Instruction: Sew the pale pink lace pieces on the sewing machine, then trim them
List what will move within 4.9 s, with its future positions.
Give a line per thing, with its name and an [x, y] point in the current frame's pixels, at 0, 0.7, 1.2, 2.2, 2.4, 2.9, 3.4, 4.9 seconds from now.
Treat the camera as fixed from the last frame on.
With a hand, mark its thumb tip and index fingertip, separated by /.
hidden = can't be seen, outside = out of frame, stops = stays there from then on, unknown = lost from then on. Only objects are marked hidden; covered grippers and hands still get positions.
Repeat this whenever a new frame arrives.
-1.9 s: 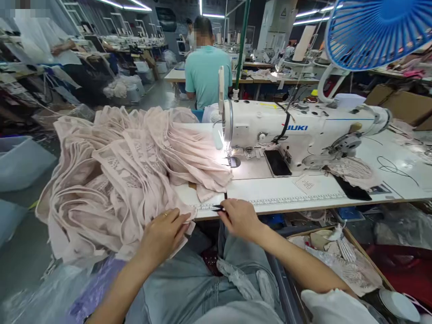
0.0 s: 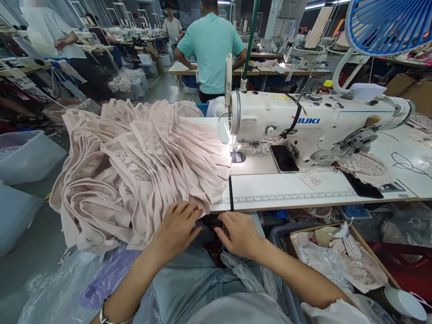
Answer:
small black thread snips: [215, 221] [208, 226] [213, 219] [231, 197] [224, 195] [232, 178] [236, 169] [235, 172]
left hand: [199, 219]/[201, 215] [191, 218]/[195, 220] [197, 215]/[206, 208] [207, 214]/[205, 212] [211, 212]/[206, 208] [216, 194]/[212, 195] [216, 190]/[218, 189] [217, 187]/[217, 186]
right hand: [217, 227]/[219, 223] [208, 219]/[206, 235] [215, 221]/[214, 232] [232, 200]/[234, 199] [228, 198]/[227, 199] [235, 183]/[236, 182] [238, 172]/[240, 172] [235, 176]/[237, 174]

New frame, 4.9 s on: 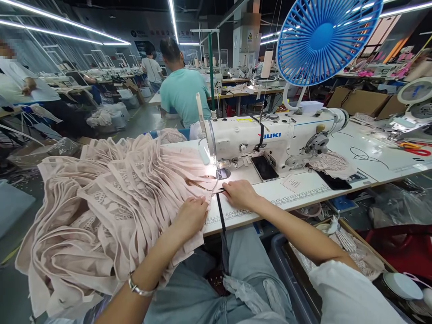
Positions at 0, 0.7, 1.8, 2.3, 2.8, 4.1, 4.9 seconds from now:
bundle of pale pink lace pieces: [111, 216] [111, 216] [123, 213] [138, 201] [152, 192] [132, 188] [132, 188]
small black thread snips: [222, 189] [221, 179] hidden [144, 220] [128, 211] [180, 236] [138, 246]
left hand: [206, 207]/[207, 206] [201, 194]/[209, 190] [117, 237]/[120, 231] unknown
right hand: [223, 193]/[225, 190] [223, 184]/[225, 183] unknown

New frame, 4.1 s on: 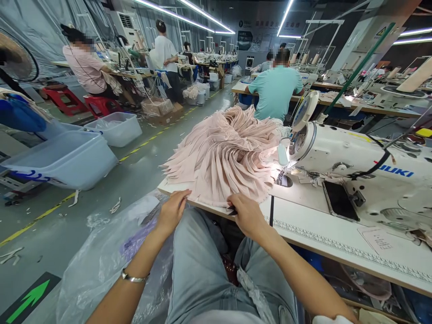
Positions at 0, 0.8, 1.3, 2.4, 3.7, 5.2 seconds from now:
small black thread snips: [232, 211] [201, 198] [221, 196] [223, 206] [228, 206] [241, 209]
left hand: [184, 197]/[189, 192] [185, 195]/[189, 193] [198, 205]/[207, 198] [207, 203]/[212, 202] [215, 205]/[219, 204] [226, 209]/[228, 210]
right hand: [234, 205]/[228, 204] [199, 197]/[205, 190] [219, 199]/[224, 193] [221, 208]/[225, 201] [227, 208]/[231, 205] [240, 213]/[244, 207]

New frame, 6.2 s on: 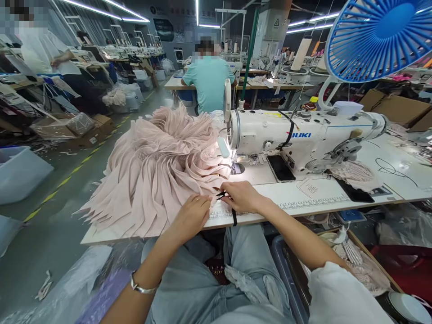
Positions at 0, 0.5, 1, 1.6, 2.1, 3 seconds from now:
bundle of pale pink lace pieces: [162, 171] [162, 171] [154, 163] [145, 185] stops
small black thread snips: [221, 194] [220, 191] [223, 201] [188, 266] [193, 254] [201, 236]
left hand: [208, 207]/[211, 206] [211, 192]/[212, 190] [180, 200]/[176, 200] [164, 269]/[160, 269] [161, 273]/[164, 274] [183, 245]/[188, 249]
right hand: [222, 198]/[223, 192] [221, 194]/[224, 192] [223, 204]/[225, 199] [185, 259]/[187, 269] [194, 258]/[193, 270] [205, 231]/[201, 250]

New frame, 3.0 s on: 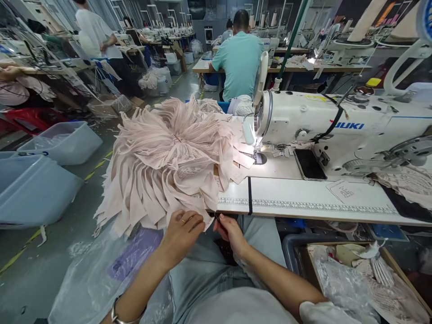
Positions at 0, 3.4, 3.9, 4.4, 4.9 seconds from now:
bundle of pale pink lace pieces: [172, 162] [170, 169] [163, 183] [182, 178] [192, 171]
small black thread snips: [216, 217] [215, 135] [173, 206] [206, 151] [167, 217]
right hand: [220, 213]/[215, 230] [220, 144]/[218, 134] [183, 213]/[183, 212] [212, 154]/[199, 151] [170, 198]/[165, 198]

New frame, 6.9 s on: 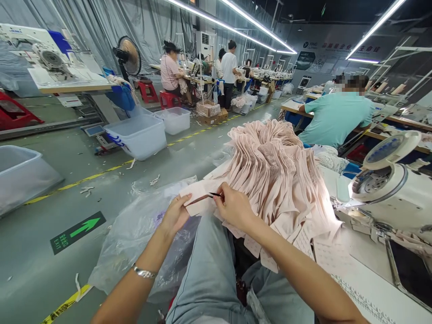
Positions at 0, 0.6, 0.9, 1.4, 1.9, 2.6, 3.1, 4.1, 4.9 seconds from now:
small black thread snips: [215, 194] [220, 197] [218, 203] [220, 200] [223, 206] [223, 198] [221, 201] stops
left hand: [196, 195]/[200, 191] [210, 214]/[207, 200] [197, 197]/[199, 190] [210, 214]/[209, 200] [202, 204]/[202, 197] [217, 218]/[216, 204] [199, 198]/[205, 191] stops
right hand: [216, 196]/[219, 193] [221, 197]/[224, 196] [217, 204]/[222, 201] [222, 201]/[224, 198] [223, 207]/[227, 204] [224, 200]/[227, 197] [221, 204]/[225, 201] stops

